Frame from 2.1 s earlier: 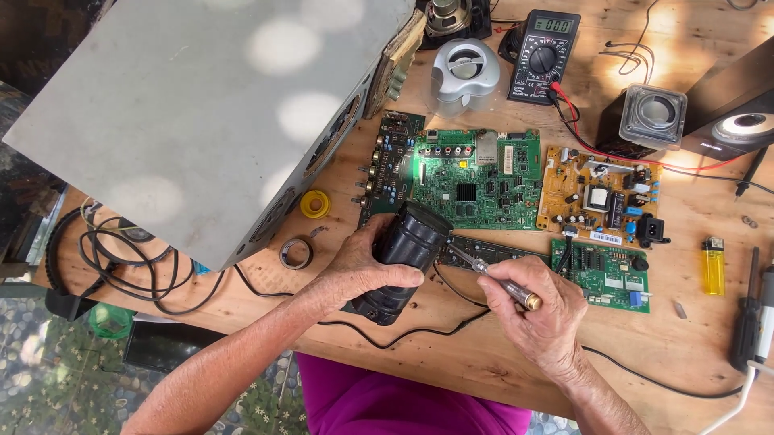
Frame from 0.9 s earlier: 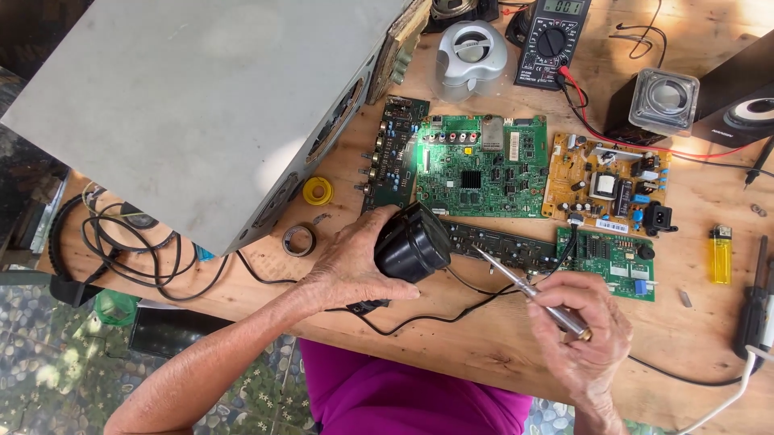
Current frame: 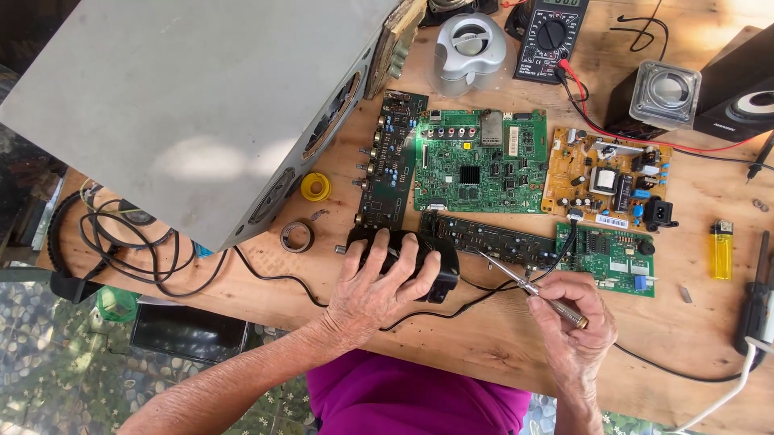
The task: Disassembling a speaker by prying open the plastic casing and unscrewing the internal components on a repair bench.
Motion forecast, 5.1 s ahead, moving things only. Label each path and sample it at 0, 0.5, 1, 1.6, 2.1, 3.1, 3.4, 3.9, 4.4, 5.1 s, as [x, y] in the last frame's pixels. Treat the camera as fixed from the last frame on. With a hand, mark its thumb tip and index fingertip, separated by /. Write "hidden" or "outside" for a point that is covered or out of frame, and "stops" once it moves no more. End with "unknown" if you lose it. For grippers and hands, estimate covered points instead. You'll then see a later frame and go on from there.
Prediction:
black plastic speaker casing: [405, 262] [402, 252] [404, 236] [409, 259] [408, 254] [411, 260] [409, 262] [417, 266] [405, 263] [403, 264]
clear-handled screwdriver: [537, 292] [535, 292] [544, 284] [539, 308] [517, 301] [499, 305] [506, 304] [509, 306] [480, 303] [476, 304]
left hand: [417, 264]/[432, 255] [439, 263]/[422, 244] [419, 280]/[392, 185] [416, 290]/[412, 206] [419, 284]/[412, 203] [426, 289]/[411, 207] [424, 292]/[411, 210] [430, 294]/[417, 214] [422, 286]/[407, 215] [418, 286]/[404, 216]
right hand: [532, 296]/[546, 294] [528, 294]/[539, 293] [550, 292]/[558, 284] [533, 320]/[559, 310] [507, 308]/[528, 300] [485, 303]/[508, 301] [496, 293]/[528, 304] [500, 303]/[518, 299] [466, 314]/[477, 307] [455, 314]/[479, 307]

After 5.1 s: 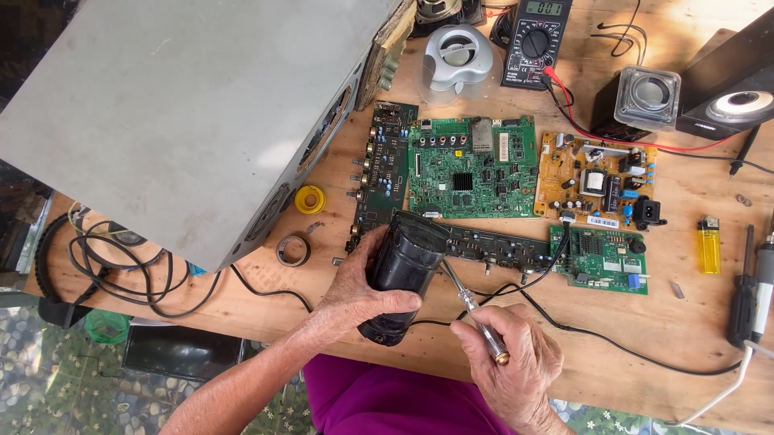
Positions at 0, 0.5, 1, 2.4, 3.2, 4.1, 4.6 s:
clear-handled screwdriver: [475, 313] [479, 313] [478, 317] [492, 322] stops
left hand: [417, 298]/[399, 227] [416, 300]/[397, 227] [417, 305]/[403, 232] stops
right hand: [455, 324]/[479, 316] [470, 317]/[487, 314] [466, 322]/[477, 320] [485, 327]/[504, 323] [491, 321]/[507, 320] [486, 311]/[508, 315] [496, 332]/[506, 320]

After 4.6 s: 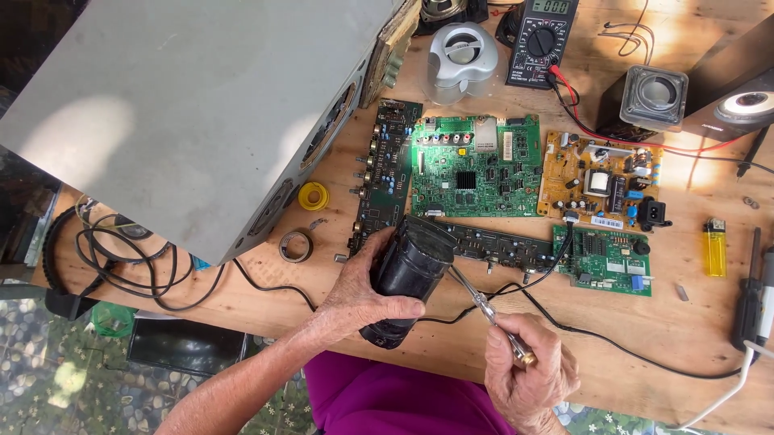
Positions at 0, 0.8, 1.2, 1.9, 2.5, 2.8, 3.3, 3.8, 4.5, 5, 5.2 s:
clear-handled screwdriver: [492, 317] [490, 312] [485, 311] [485, 313] [484, 309] [484, 309] [483, 305] [481, 303] [482, 307] stops
right hand: [497, 330]/[508, 318] [490, 319]/[502, 314] [476, 325]/[498, 311] [477, 320]/[497, 313] [481, 310]/[498, 305] [477, 308]/[500, 306] [480, 307]/[504, 301] [481, 303]/[499, 305] [474, 316]/[506, 301] [484, 313]/[496, 305] [481, 312]/[494, 304]

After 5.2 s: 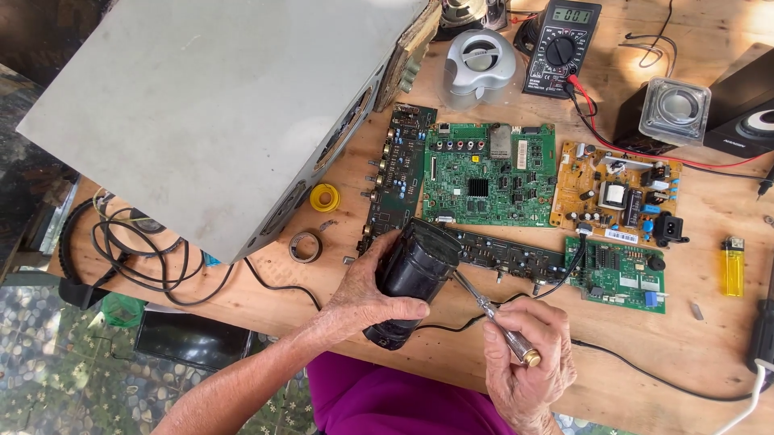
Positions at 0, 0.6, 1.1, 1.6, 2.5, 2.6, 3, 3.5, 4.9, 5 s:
clear-handled screwdriver: [497, 318] [496, 317] [490, 316] [490, 319] [487, 319] [487, 319] [485, 321] [485, 313] [472, 315] [477, 317]
right hand: [490, 322]/[503, 315] [490, 321]/[503, 313] [482, 324]/[494, 315] [484, 323]/[498, 314] [475, 325]/[494, 320] [466, 329]/[494, 320] [480, 314]/[498, 319] [472, 312]/[493, 307] [461, 322]/[482, 311] [458, 321]/[487, 311]

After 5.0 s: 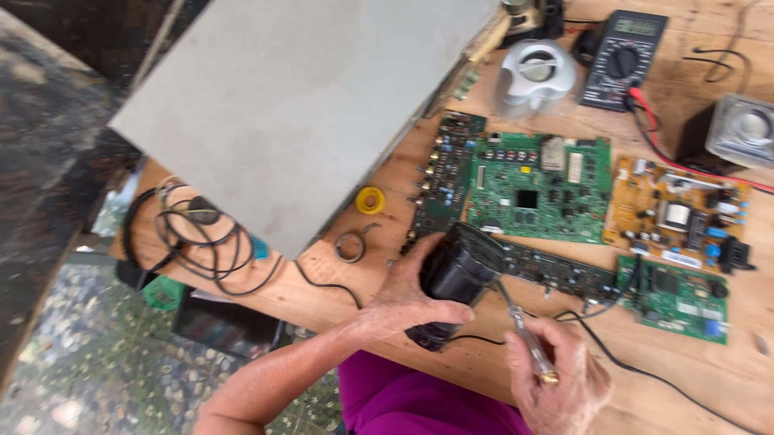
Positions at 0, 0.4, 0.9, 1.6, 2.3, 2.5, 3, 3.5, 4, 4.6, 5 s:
clear-handled screwdriver: [525, 331] [529, 334] [539, 333] [541, 337] [540, 337] [548, 342] [540, 344] [533, 344] [533, 341] [534, 339] [539, 346]
left hand: [470, 311]/[453, 238] [464, 315]/[453, 238] [466, 318]/[456, 240] [467, 319]/[458, 243] [465, 322]/[455, 242] [466, 319]/[458, 240] [462, 317]/[451, 242] [466, 320]/[452, 241] [463, 318]/[451, 241] [471, 321]/[453, 243] [475, 328]/[457, 245]
right hand: [505, 334]/[536, 326] [517, 331]/[524, 327] [529, 334]/[546, 325] [528, 334]/[541, 331] [531, 338]/[544, 335] [543, 349]/[557, 342] [533, 357]/[552, 351] [524, 352]/[536, 348] [527, 348]/[537, 347] [529, 338]/[538, 338] [526, 334]/[559, 340]

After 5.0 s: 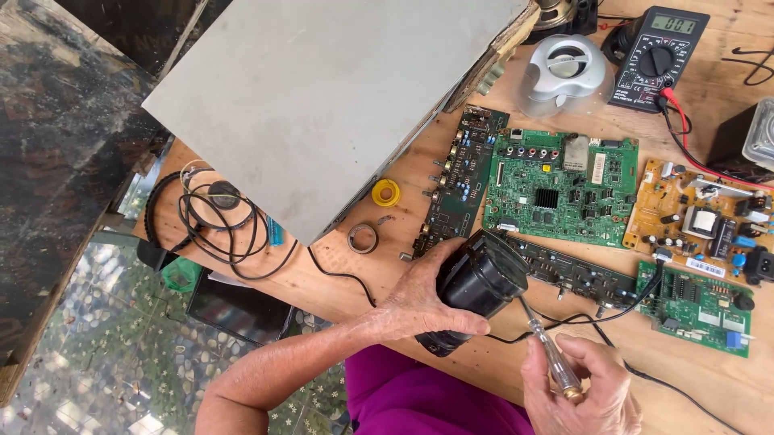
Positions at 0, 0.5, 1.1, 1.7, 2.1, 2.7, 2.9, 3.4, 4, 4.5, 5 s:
black plastic speaker casing: [473, 288] [468, 291] [463, 294] [456, 293] [453, 291] [459, 288] [460, 291] [473, 292] [483, 292] [463, 250] [480, 279]
clear-handled screwdriver: [549, 347] [544, 347] [536, 350] [531, 347] [537, 349] [552, 338] [554, 343] [566, 352] [560, 356] [582, 364] [611, 359]
left hand: [485, 325]/[471, 241] [482, 324]/[471, 244] [474, 327]/[463, 246] [472, 324]/[458, 245] [465, 322]/[456, 243] [472, 326]/[459, 242] [473, 326]/[465, 245] [475, 341]/[466, 246] [488, 277]/[513, 273] [475, 299]/[448, 197] [476, 302]/[486, 245]
right hand: [536, 334]/[570, 342] [530, 350]/[550, 341] [527, 350]/[536, 347] [520, 347]/[535, 350] [537, 344]/[543, 352] [554, 344]/[560, 341] [556, 352]/[562, 347] [573, 362]/[575, 353] [559, 363]/[564, 358] [584, 374]/[592, 368] [618, 376]/[629, 365]

